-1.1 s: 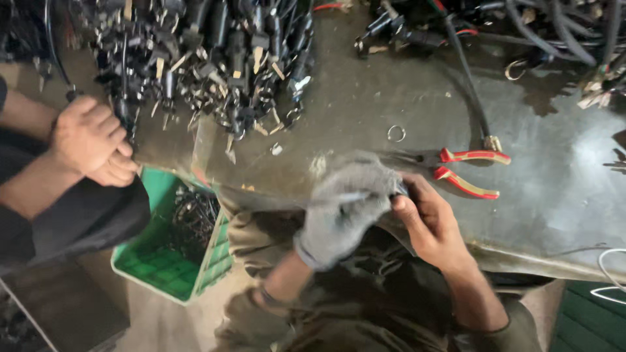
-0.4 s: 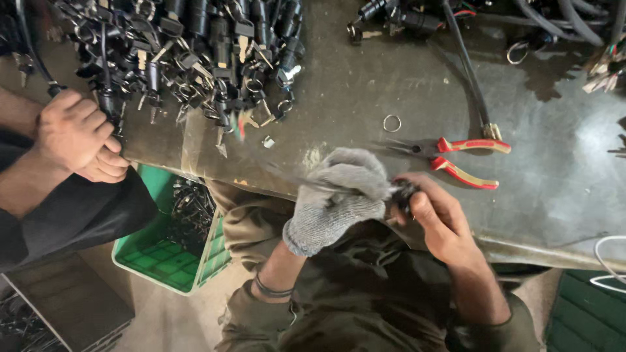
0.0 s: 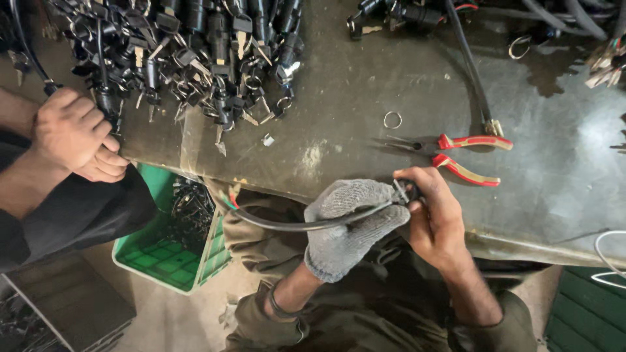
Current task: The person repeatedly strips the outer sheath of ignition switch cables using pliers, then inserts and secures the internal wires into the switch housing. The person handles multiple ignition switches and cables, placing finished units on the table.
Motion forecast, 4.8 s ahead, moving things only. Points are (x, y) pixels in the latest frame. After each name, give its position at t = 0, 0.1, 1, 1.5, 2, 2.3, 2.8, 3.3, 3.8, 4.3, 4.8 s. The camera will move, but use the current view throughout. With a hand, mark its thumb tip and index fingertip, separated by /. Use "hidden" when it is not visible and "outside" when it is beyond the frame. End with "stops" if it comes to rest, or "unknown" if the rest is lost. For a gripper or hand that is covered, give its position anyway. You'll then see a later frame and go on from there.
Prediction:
black ignition switch with cable: (405, 194) (406, 194) (408, 196) (403, 197) (403, 199) (408, 197) (405, 199) (418, 197) (388, 201) (377, 189) (376, 191)
left hand: (398, 221)/(384, 202) (399, 216)/(386, 197) (404, 213)/(391, 185) (385, 215)/(381, 181) (388, 203)/(382, 187) (396, 201)/(391, 184) (383, 216)/(384, 197) (407, 206)/(398, 170) (391, 214)/(393, 160) (379, 210)/(383, 171) (380, 210)/(382, 172)
right hand: (416, 201)/(404, 173) (419, 206)/(407, 175) (415, 208)/(410, 182) (409, 208)/(400, 186) (402, 204)/(404, 183) (409, 205)/(410, 182) (413, 207)/(412, 182) (412, 209)/(427, 184) (427, 198)/(418, 181) (412, 188)/(410, 183) (405, 195)/(404, 196)

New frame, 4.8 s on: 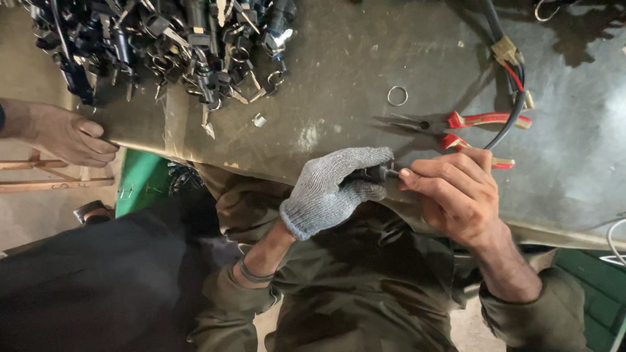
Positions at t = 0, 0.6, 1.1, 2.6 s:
left hand: (382, 194)/(385, 153) (365, 187)/(373, 158) (354, 198)/(359, 167) (372, 191)/(390, 152)
right hand: (410, 177)/(409, 179) (415, 189)/(404, 185) (419, 180)/(407, 179) (406, 174)/(407, 175)

